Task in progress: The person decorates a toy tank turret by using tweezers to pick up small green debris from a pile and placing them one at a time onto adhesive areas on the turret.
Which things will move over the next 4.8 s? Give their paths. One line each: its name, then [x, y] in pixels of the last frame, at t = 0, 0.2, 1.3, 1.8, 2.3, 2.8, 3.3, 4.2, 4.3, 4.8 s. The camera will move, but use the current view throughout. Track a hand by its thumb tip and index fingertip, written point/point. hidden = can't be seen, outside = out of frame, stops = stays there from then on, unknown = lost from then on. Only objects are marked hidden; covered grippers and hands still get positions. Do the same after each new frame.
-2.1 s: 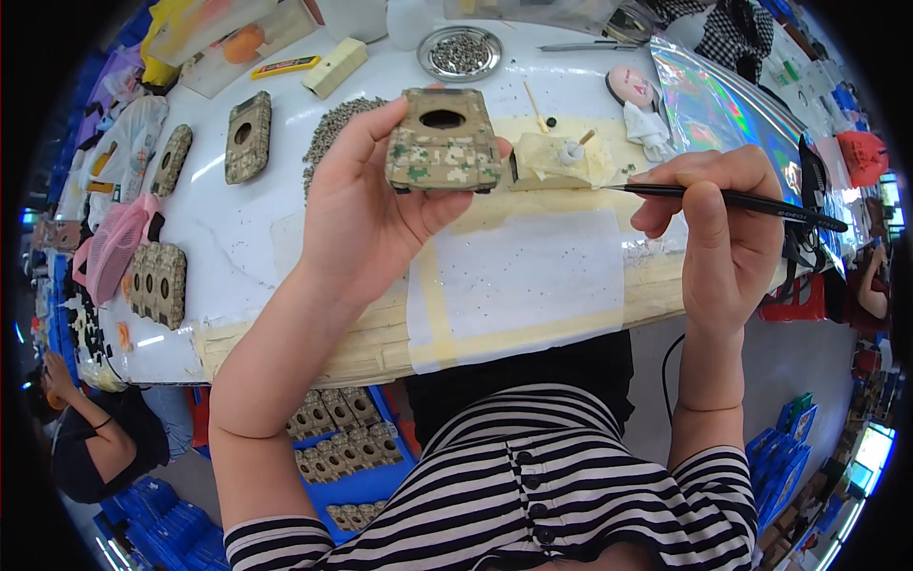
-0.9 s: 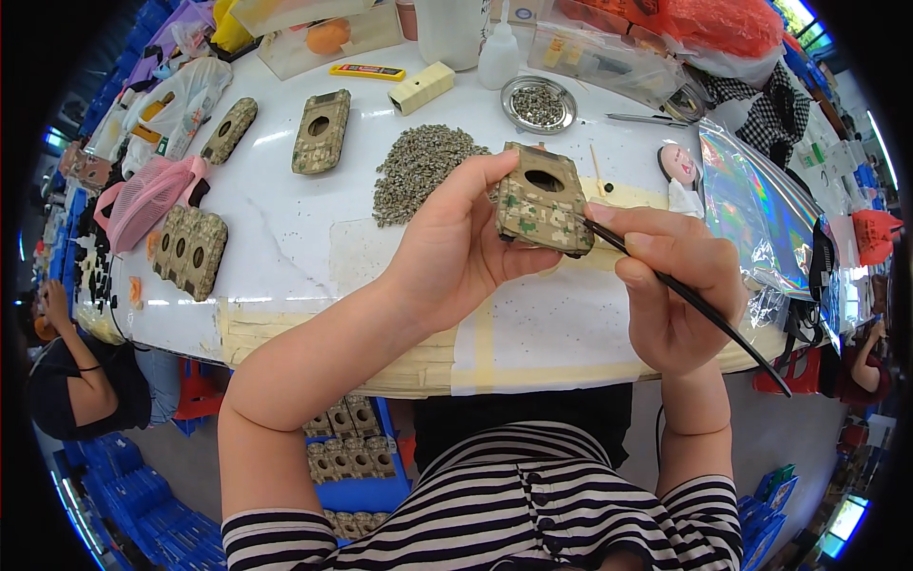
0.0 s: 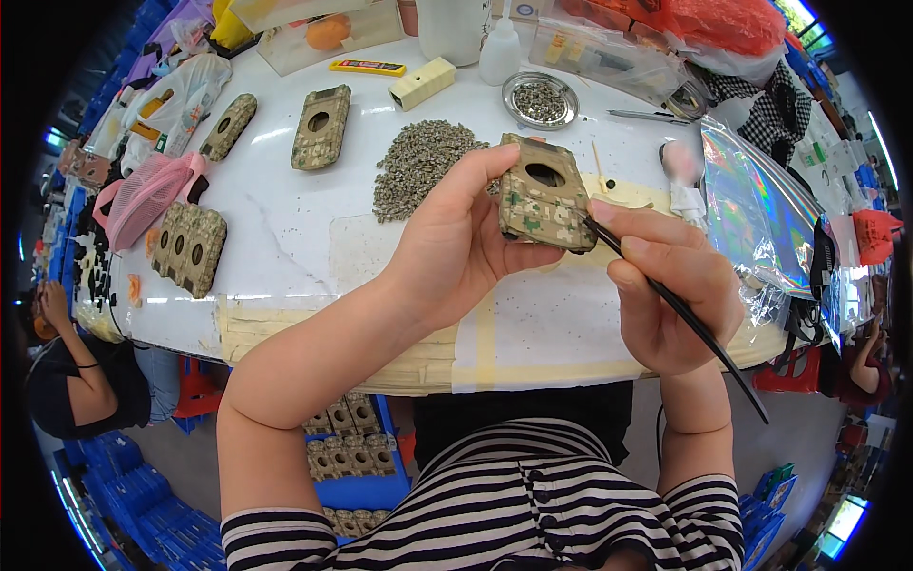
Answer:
black tweezers: [682, 308] [681, 309] [678, 310] [678, 309] [680, 304] [681, 305] [681, 307] [684, 305] [685, 305] [700, 266]
right hand: [580, 264]/[628, 244] [607, 268]/[630, 246] [578, 269]/[626, 249] [579, 269]/[622, 249] [583, 264]/[627, 246] [582, 267]/[629, 249] [585, 268]/[630, 250] [589, 267]/[631, 250] [591, 266]/[633, 250] [629, 253]/[653, 232]

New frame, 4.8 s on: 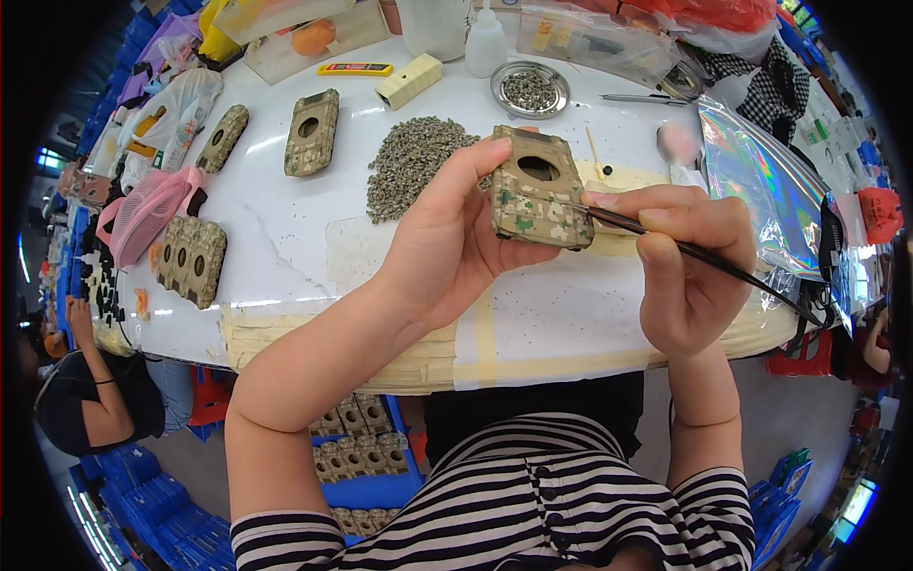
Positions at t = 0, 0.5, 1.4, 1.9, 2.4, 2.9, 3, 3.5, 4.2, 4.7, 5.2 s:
camouflage toy tank hull: [539, 187] [538, 186] [539, 186] [538, 187] [538, 187] [544, 188] [542, 187] [528, 187] [523, 187] stops
black tweezers: [699, 251] [698, 251] [698, 250] [698, 251] [700, 249] [708, 243] [708, 247] [671, 295] [653, 309] [648, 313] [641, 326]
left hand: [491, 140]/[548, 146] [492, 139]/[548, 141] [491, 139]/[547, 141] [491, 136]/[546, 145] [489, 137]/[547, 149] [498, 145]/[527, 126] [504, 151]/[521, 122] [524, 198]/[511, 124] [528, 196]/[491, 124] [540, 205]/[495, 121] [533, 214]/[489, 119]
right hand: [623, 241]/[646, 217] [617, 240]/[642, 219] [616, 237]/[638, 217] [615, 240]/[637, 216] [618, 239]/[638, 217] [657, 238]/[663, 211] [649, 240]/[660, 214] [581, 275]/[624, 241] [558, 273]/[600, 244] [557, 274]/[598, 245] [549, 283]/[594, 258]

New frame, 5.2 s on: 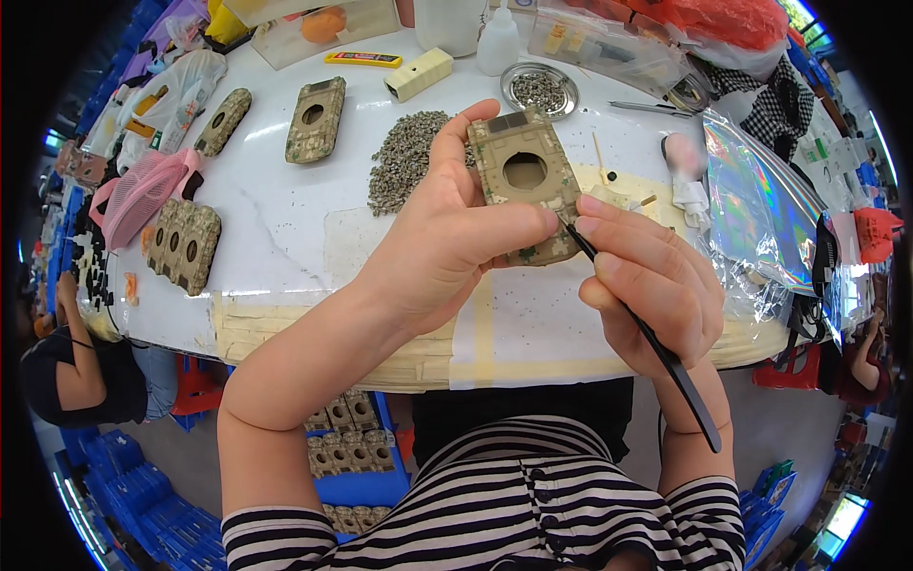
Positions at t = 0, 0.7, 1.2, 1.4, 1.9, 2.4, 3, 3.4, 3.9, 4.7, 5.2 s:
camouflage toy tank hull: [529, 186] [528, 184] [527, 184] [528, 184] [530, 185] [532, 186] [531, 186] [531, 186] [531, 187] [523, 162] [524, 164]
black tweezers: [648, 331] [640, 348] [638, 349] [639, 350] [646, 337] [674, 309] [667, 307] [667, 308] [668, 309] [753, 285] [738, 275]
left hand: [545, 215]/[502, 117] [542, 215]/[504, 113] [544, 213]/[504, 112] [544, 212]/[504, 112] [545, 213]/[505, 115] [542, 200]/[514, 121] [540, 203]/[514, 121] [541, 203]/[512, 120] [540, 201]/[513, 123] [485, 123]/[506, 100] [510, 141]/[516, 113]
right hand: [557, 284]/[604, 262] [554, 284]/[601, 272] [553, 282]/[605, 274] [553, 283]/[605, 272] [563, 286]/[609, 266] [601, 278]/[631, 249] [572, 271]/[617, 245] unknown

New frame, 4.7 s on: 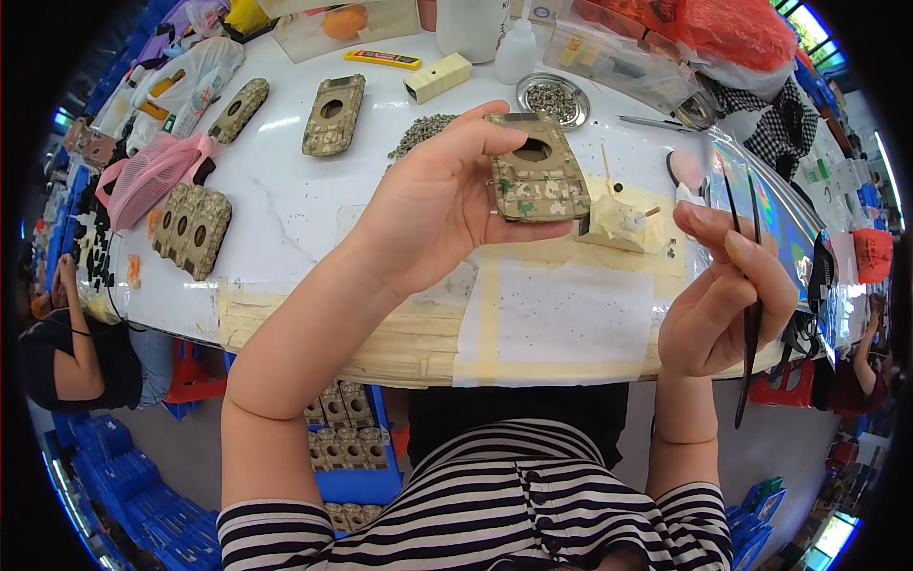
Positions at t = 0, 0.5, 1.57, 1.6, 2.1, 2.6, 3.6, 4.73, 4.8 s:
camouflage toy tank hull: [538, 168] [539, 170] [548, 187] [548, 187] [547, 183] [542, 178] [560, 188] [554, 181] [550, 178]
black tweezers: [750, 293] [736, 284] [670, 173] [670, 172] [710, 162] [702, 248] [706, 254] [727, 260] [735, 262]
needle glue applicator with wooden handle: [648, 214] [648, 214] [648, 214] [648, 214] [648, 214] [648, 214] [648, 230] [679, 222] [690, 217]
left hand: [506, 129]/[525, 108] [529, 147]/[533, 121] [535, 150]/[560, 150] [535, 150]/[560, 150] [538, 156]/[549, 135] [545, 201]/[521, 100] [570, 240]/[532, 83] [560, 229]/[527, 82] [554, 216]/[524, 82]
right hand: [715, 277]/[733, 241] [721, 267]/[722, 222] [678, 148]/[613, 166] [676, 148]/[613, 165] [737, 160]/[674, 144] [672, 212]/[679, 198] [666, 222]/[664, 216] [705, 212]/[692, 208] [709, 209]/[701, 209]

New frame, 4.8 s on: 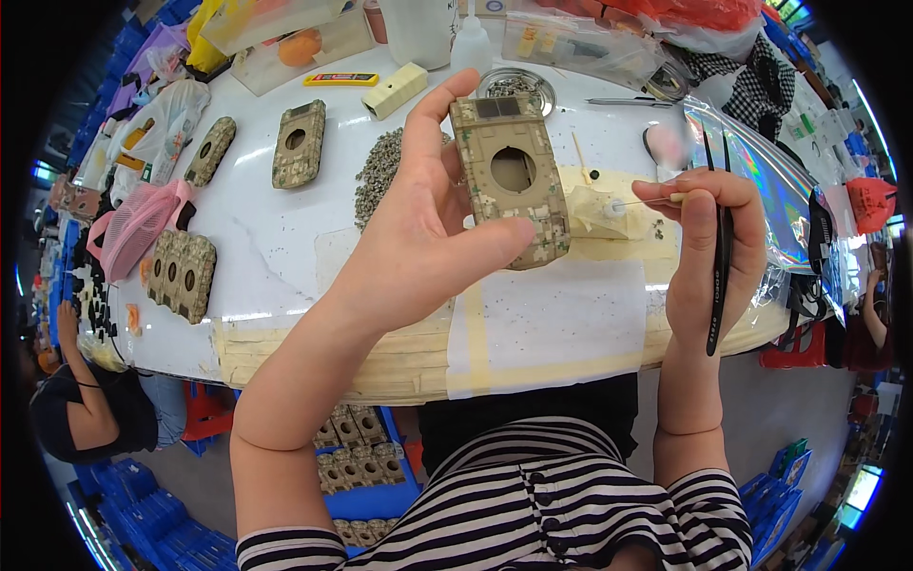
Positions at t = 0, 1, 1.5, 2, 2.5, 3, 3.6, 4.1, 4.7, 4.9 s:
camouflage toy tank hull: [512, 180] [512, 210] [516, 212] [512, 207] [476, 168] [477, 152] [480, 156] stops
black tweezers: [722, 240] [683, 240] [672, 240] [731, 236] [668, 238] [635, 331] [628, 314] [622, 315] [583, 393] [580, 390]
needle glue applicator with wooden handle: [666, 198] [603, 221] [589, 224] [673, 200] [624, 213] stops
left hand: [519, 220]/[474, 83] [514, 194]/[523, 129] [516, 198]/[531, 135] [513, 194]/[526, 129] [469, 148]/[487, 97] [460, 136]/[460, 98] [459, 133]/[473, 94] [460, 134]/[477, 97] [460, 133]/[483, 109] [459, 132]/[486, 106]
right hand: [688, 187]/[679, 187] [627, 206]/[617, 194] [606, 212]/[607, 200] [694, 185]/[678, 178] [635, 201]/[651, 189] [611, 351]/[636, 260] [576, 320]/[577, 305] [570, 318]/[575, 311] [542, 371]/[563, 360] [540, 364]/[561, 355]

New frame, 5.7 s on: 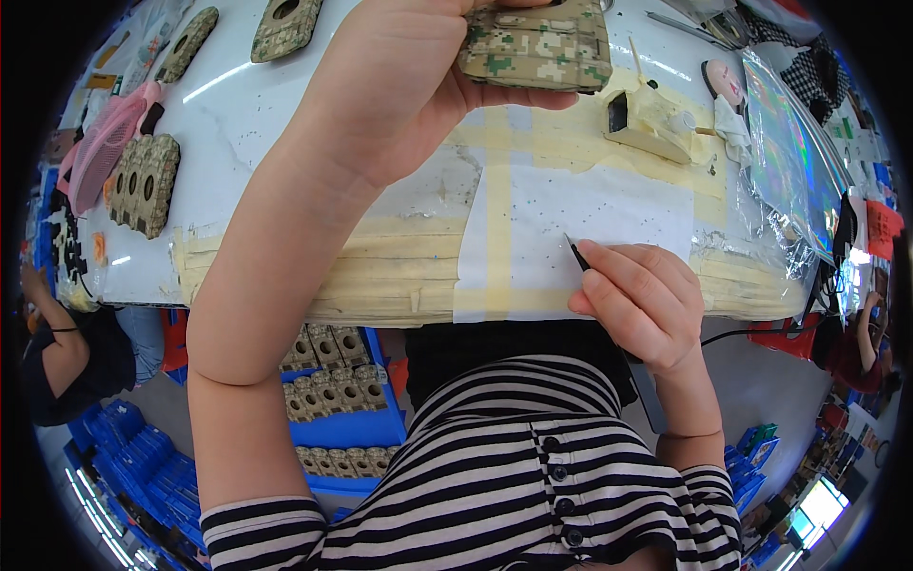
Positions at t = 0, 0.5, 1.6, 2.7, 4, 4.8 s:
camouflage toy tank hull: [539, 30] [536, 28] [539, 32] [539, 32] [558, 71] [557, 72]
black tweezers: [624, 328] [628, 326] [672, 225] [702, 225] [788, 146] [783, 144]
left hand: outside outside outside outside [558, 35]/outside [556, 34]/outside

